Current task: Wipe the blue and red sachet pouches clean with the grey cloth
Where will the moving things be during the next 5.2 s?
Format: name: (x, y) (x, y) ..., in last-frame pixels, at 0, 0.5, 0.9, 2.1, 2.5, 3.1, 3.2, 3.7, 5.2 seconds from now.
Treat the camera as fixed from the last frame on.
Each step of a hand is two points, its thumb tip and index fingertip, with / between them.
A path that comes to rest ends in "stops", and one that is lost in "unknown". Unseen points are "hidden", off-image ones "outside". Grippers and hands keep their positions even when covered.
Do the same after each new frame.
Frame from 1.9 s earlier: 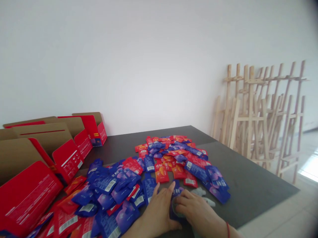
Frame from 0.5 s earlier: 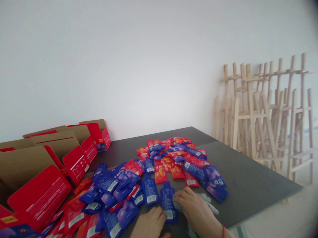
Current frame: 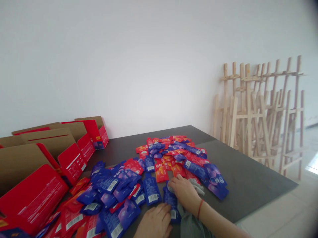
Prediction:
grey cloth: (190, 218) (193, 212) (187, 198) (190, 193) (190, 196) (190, 201) (191, 203) (183, 204) (205, 203)
blue sachet pouch: (170, 202) (170, 196) (151, 178) (160, 207) stops
red sachet pouch: hidden hidden hidden hidden hidden hidden hidden (167, 166) (186, 210)
left hand: (170, 228)/(172, 218) (174, 217)/(173, 215) (159, 191)/(163, 188) unknown
right hand: (174, 187)/(170, 189) (182, 192)/(174, 194) (187, 194)/(175, 186) (188, 197)/(175, 187) unknown

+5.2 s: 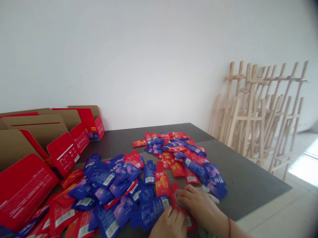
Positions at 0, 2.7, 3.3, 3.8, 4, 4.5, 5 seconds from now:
grey cloth: (203, 202) (208, 220) (210, 212) (207, 207) (200, 212) (213, 206) (220, 207)
red sachet pouch: (183, 208) (184, 203) (182, 191) (149, 177) (152, 183) stops
red sachet pouch: (191, 176) (191, 176) (191, 176) (191, 176) (191, 176) (182, 182) (195, 193)
left hand: (187, 225)/(182, 225) (196, 223)/(190, 228) (179, 205)/(180, 205) (156, 194)/(158, 190) (177, 203)/(178, 198) (188, 199)/(192, 192) (190, 188)/(191, 182)
right hand: (184, 205)/(176, 205) (187, 194)/(177, 194) (203, 198)/(189, 188) (200, 204)/(186, 191) (205, 217)/(188, 204) (202, 184)/(190, 176) (208, 187)/(195, 180)

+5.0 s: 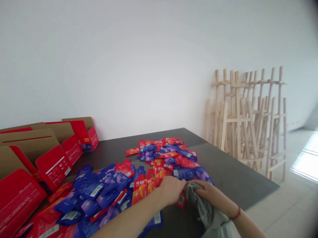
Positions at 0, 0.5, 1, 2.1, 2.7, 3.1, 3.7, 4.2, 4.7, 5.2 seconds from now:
grey cloth: (208, 212) (200, 219) (197, 222) (197, 218) (207, 230) (204, 227) (198, 206) (197, 218) (190, 208) (190, 206)
red sachet pouch: (182, 198) (179, 198) (172, 200) (175, 198) (189, 214) (177, 200) (173, 199) (170, 200) (138, 194) (137, 197)
left hand: (180, 194)/(181, 187) (180, 222)/(181, 219) (187, 231)/(187, 225) (186, 229)/(188, 225) (188, 214)/(189, 206) (189, 230)/(184, 231) (189, 232)/(185, 236) (187, 220)/(181, 226) (139, 220)/(146, 205) (166, 182)/(164, 173)
right hand: (196, 192)/(185, 185) (189, 208)/(180, 206) (174, 196)/(174, 200) (198, 220)/(186, 221) (195, 201)/(189, 199) (194, 223)/(183, 220) (180, 222)/(180, 218) (185, 194)/(174, 189) (185, 197)/(174, 189) (184, 194)/(174, 187)

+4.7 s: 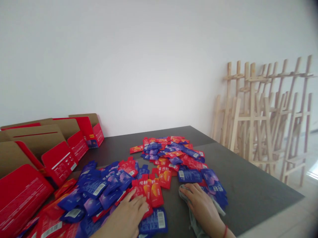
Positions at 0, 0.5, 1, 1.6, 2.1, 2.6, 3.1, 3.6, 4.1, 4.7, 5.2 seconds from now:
grey cloth: (196, 213) (196, 211) (205, 222) (208, 224) (209, 229) (204, 228) (208, 229) (206, 227) (201, 228) (199, 218) (205, 225)
red sachet pouch: (165, 178) (164, 171) (179, 198) (179, 196) (182, 207) (182, 203) (182, 199) (179, 200) (174, 201) stops
left hand: (142, 221)/(149, 207) (171, 183)/(169, 173) (186, 231)/(186, 221) (196, 221)/(192, 220) (201, 234)/(197, 235) (197, 230)/(194, 233) (192, 226)/(194, 213) (182, 225)/(191, 208) (187, 228)/(185, 233) (190, 231)/(187, 236) (195, 228)/(189, 224)
right hand: (191, 200)/(179, 191) (190, 197)/(179, 189) (197, 208)/(183, 201) (201, 206)/(190, 199) (186, 194)/(178, 193) (195, 221)/(185, 225) (206, 217)/(193, 214) (196, 204)/(180, 198) (182, 209)/(179, 215) (186, 229)/(182, 227) (190, 197)/(181, 195)

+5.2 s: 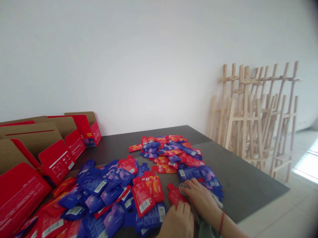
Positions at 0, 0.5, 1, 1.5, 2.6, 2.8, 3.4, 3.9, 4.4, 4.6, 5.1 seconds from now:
grey cloth: (203, 218) (196, 208) (199, 210) (197, 206) (199, 214) (198, 207) (197, 209) (199, 215) (200, 212) (196, 209) (197, 209)
red sachet pouch: (175, 197) (141, 191) (144, 192) stops
blue sachet pouch: (189, 174) (189, 174) (190, 172) (180, 174) (178, 191) (180, 188) (179, 189) (179, 192) (177, 186) (177, 185) (179, 188)
left hand: (193, 221)/(188, 217) (134, 207)/(144, 200) (184, 183)/(180, 177) (177, 187)/(177, 176) (183, 211)/(181, 214) (182, 209)/(181, 212) (182, 215)/(180, 218) (183, 215)/(180, 218) (183, 208)/(182, 200) (184, 207)/(185, 197) (175, 200)/(180, 188)
right hand: (188, 193)/(180, 191) (193, 197)/(180, 190) (191, 196)/(180, 191) (194, 195)/(183, 189) (181, 189)/(175, 190) (184, 208)/(183, 210) (178, 207)/(176, 207) (178, 196)/(174, 196) (190, 188)/(181, 185) (188, 186)/(181, 183) (195, 197)/(181, 188)

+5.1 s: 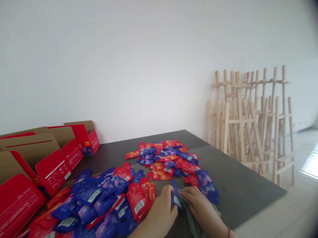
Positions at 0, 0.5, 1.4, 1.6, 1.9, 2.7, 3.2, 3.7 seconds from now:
grey cloth: (194, 217) (193, 223) (196, 227) (192, 222) (192, 219) (190, 212) (200, 218) (201, 216)
blue sachet pouch: (175, 196) (176, 199) (176, 204) (175, 202) (176, 201) (170, 196) (130, 196) (130, 202)
right hand: (191, 204)/(177, 195) (176, 210)/(172, 211) (175, 201)/(169, 200) (176, 213)/(171, 211) (181, 211)/(175, 212) (187, 199)/(174, 192) (195, 197)/(190, 185) (199, 213)/(186, 207)

